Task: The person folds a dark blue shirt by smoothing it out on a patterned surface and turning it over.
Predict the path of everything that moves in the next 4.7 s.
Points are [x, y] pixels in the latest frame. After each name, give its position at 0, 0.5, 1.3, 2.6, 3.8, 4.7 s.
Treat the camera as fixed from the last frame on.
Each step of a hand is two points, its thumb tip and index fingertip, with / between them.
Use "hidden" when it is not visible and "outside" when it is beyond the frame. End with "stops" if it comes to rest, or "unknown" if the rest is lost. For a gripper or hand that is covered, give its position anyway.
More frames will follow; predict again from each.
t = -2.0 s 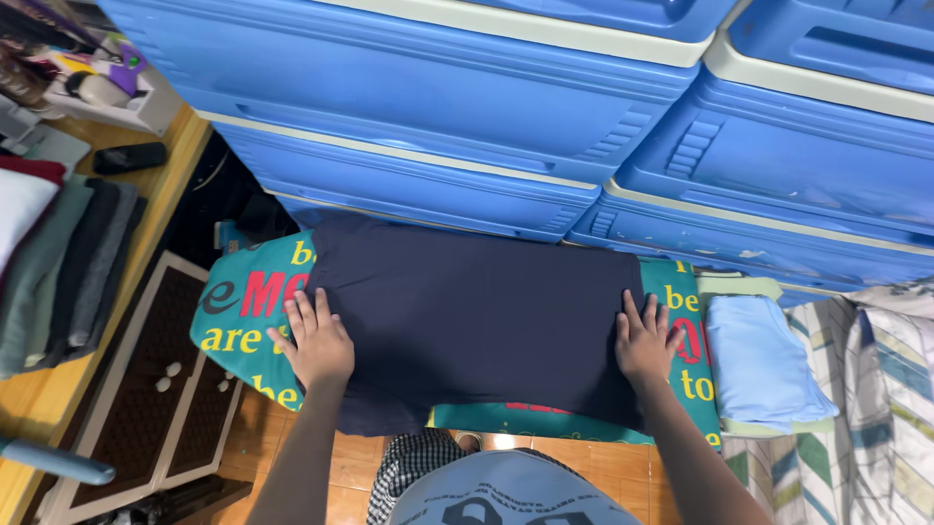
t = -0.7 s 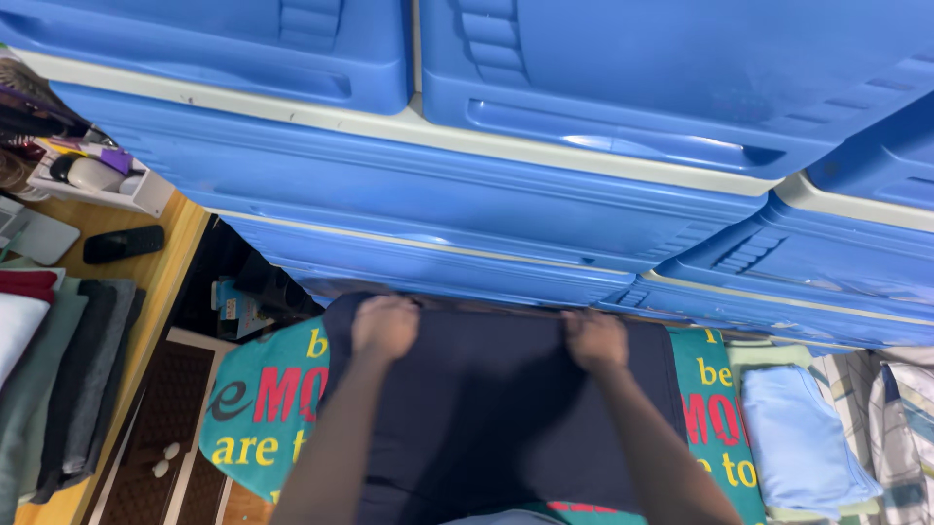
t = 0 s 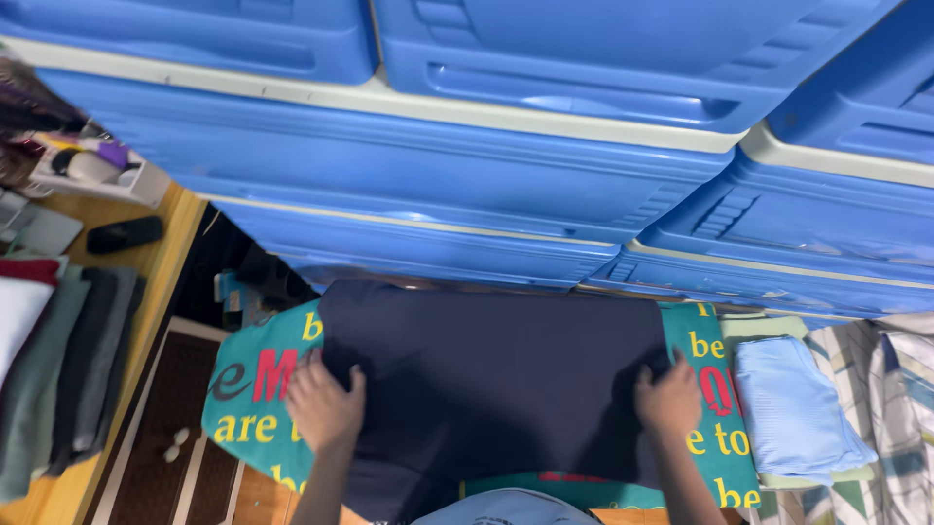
dark blue shirt: [493, 385] [491, 374] [512, 407] [496, 393] [489, 407] [492, 397]
left hand: [355, 369]/[314, 353] [339, 472]/[319, 464] [519, 414]/[507, 373] [356, 335]/[329, 297] [449, 396]/[445, 360] [312, 498]/[284, 472]
right hand: [644, 371]/[682, 352] [663, 457]/[688, 474] [514, 423]/[514, 376] [621, 329]/[634, 298] [575, 368]/[577, 336] [669, 443]/[677, 442]

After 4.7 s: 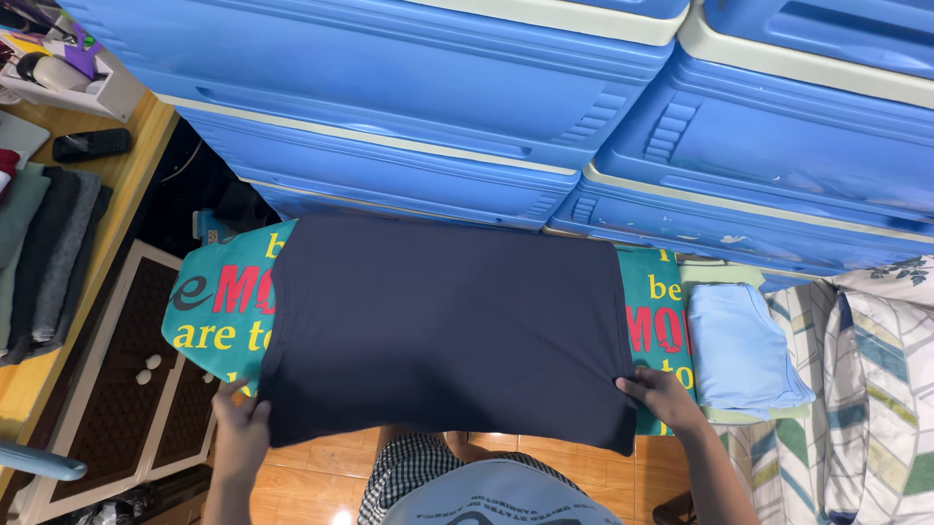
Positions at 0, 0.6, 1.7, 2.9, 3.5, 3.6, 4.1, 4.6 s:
dark blue shirt: [450, 327] [441, 324] [443, 322] [441, 318] [432, 316] [438, 321] [448, 322] [442, 314]
left hand: [267, 403]/[242, 378] [241, 417]/[211, 405] [383, 258]/[368, 222] [348, 215]/[330, 185] [357, 291]/[345, 255] [318, 293]/[301, 259] [275, 338]/[250, 331] [281, 312]/[267, 314]
right hand: [618, 383]/[628, 385] [617, 361]/[638, 363] [505, 281]/[517, 248] [569, 252]/[584, 231] [570, 304]/[588, 273] [598, 309]/[619, 282] [620, 340]/[629, 351] [615, 328]/[611, 332]

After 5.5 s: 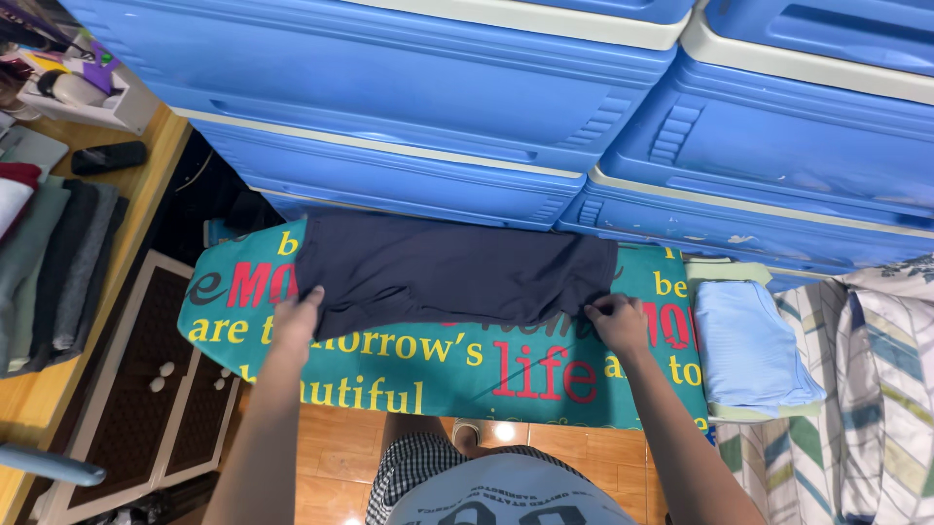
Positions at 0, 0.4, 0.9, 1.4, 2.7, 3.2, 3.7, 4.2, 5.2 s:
dark blue shirt: [455, 271] [453, 246] [449, 297] [450, 294] [450, 295] [449, 297] [448, 295] [450, 305] [442, 299]
left hand: [322, 284]/[308, 286] [278, 235]/[284, 227] [298, 352]/[283, 350] [280, 384]/[280, 345] [318, 357]/[297, 326] [381, 310]/[363, 279] [373, 330]/[372, 304] [377, 255]/[375, 226] [365, 292]/[351, 259]
right hand: [587, 309]/[600, 303] [636, 276]/[646, 258] [610, 384]/[621, 352] [621, 374]/[621, 357] [590, 332]/[602, 300] [461, 293]/[463, 258] [612, 270]/[625, 255] [529, 256]/[543, 239] [554, 272]/[574, 247]

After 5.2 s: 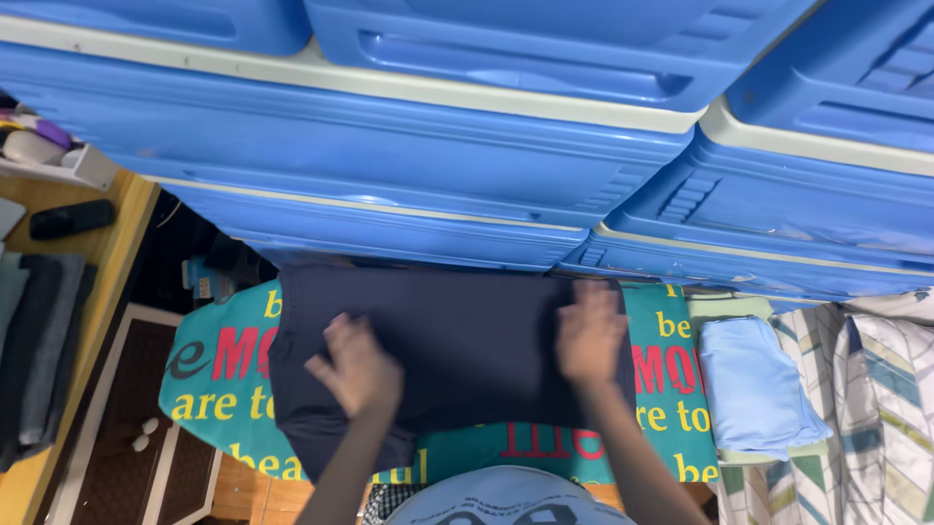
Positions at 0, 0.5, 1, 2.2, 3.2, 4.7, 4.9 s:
dark blue shirt: [452, 353] [448, 354] [470, 359] [468, 372] [478, 391] [466, 372] [465, 372]
left hand: [372, 352]/[355, 318] [399, 366]/[384, 333] [339, 421]/[288, 418] [304, 468]/[284, 479] [403, 426]/[381, 396] [459, 394]/[449, 356] [459, 395]/[448, 356]
right hand: [565, 316]/[583, 288] [581, 347]/[589, 314] [617, 358]/[630, 327] [645, 405]/[650, 412] [570, 408]/[575, 383] [502, 324]/[503, 290] [544, 309]/[548, 277]

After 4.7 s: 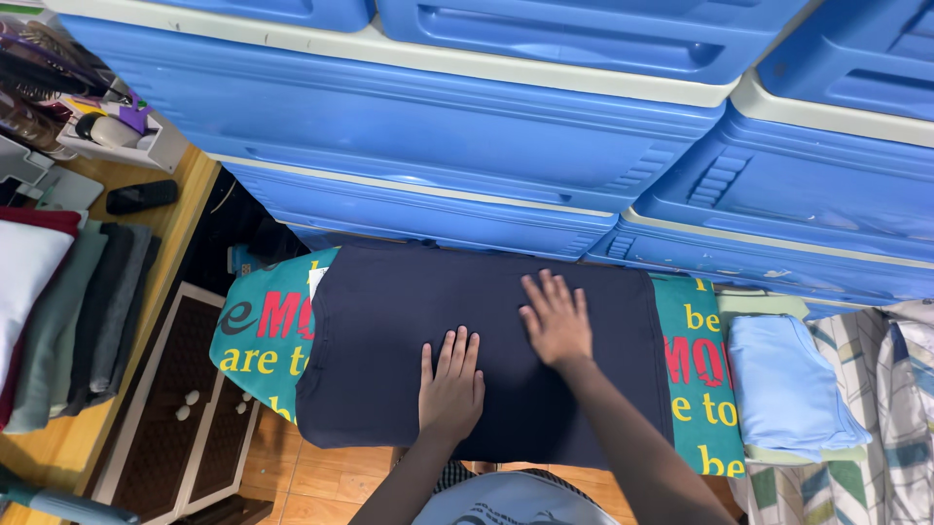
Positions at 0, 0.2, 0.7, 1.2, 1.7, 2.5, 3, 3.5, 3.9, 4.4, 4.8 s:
dark blue shirt: [487, 353] [486, 353] [480, 354] [472, 354] [480, 356] [488, 354] [478, 358] [478, 357] [485, 354] [475, 363] [483, 372]
left hand: [479, 373]/[471, 335] [479, 373]/[471, 335] [467, 342]/[457, 305] [575, 310]/[573, 272] [592, 386]/[606, 353] [358, 375]/[342, 342] [378, 354]/[351, 321] [480, 379]/[483, 342] [343, 395]/[318, 382] [287, 450]/[275, 459] [346, 439]/[325, 414]
right hand: [525, 310]/[529, 277] [568, 299]/[574, 267] [648, 342]/[663, 313] [684, 390]/[709, 365] [683, 388]/[709, 366] [461, 322]/[461, 287] [618, 365]/[638, 336] [644, 410]/[675, 389] [655, 410]/[668, 425] [659, 449]/[678, 467] [633, 394]/[655, 371]

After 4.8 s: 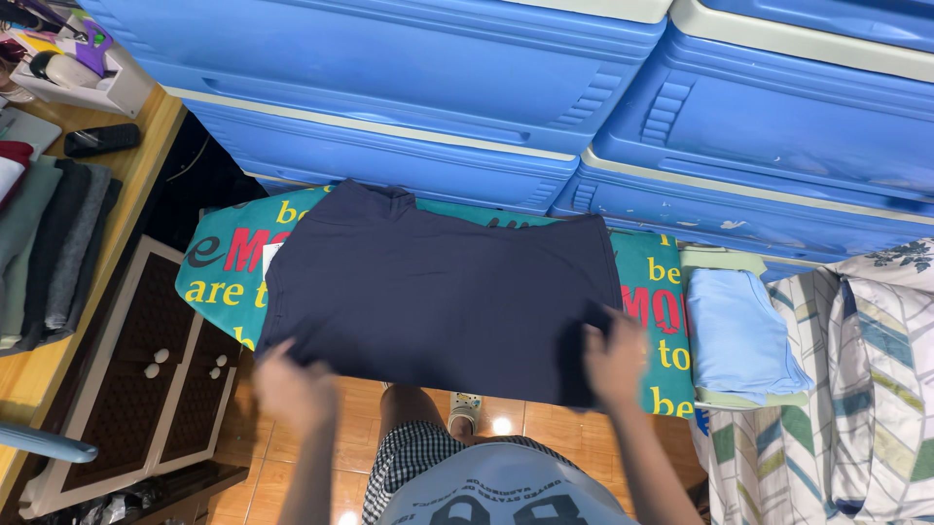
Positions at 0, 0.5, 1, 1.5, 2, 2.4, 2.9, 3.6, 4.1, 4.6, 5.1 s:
dark blue shirt: [444, 306] [444, 307] [445, 303] [444, 301] [441, 301] [445, 305] [454, 309] [455, 309] [436, 331] [447, 325] [410, 115]
left hand: [310, 368]/[288, 343] [433, 320]/[419, 285] [427, 314]/[419, 283] [421, 296]/[418, 261] [367, 238]/[359, 207] [315, 220]/[297, 195] [296, 269]/[288, 263] [301, 291]/[282, 273] [274, 316]/[259, 303] [277, 249]/[284, 252] [66, 99]/[84, 114]
right hand: [589, 328]/[610, 306] [432, 279]/[433, 244] [527, 261]/[529, 231] [489, 263]/[506, 229] [547, 262]/[561, 235] [550, 264]/[564, 237] [604, 288]/[638, 275] [602, 297]/[621, 292] [584, 307]/[594, 305] [607, 235]/[605, 239] [760, 112]/[755, 129]

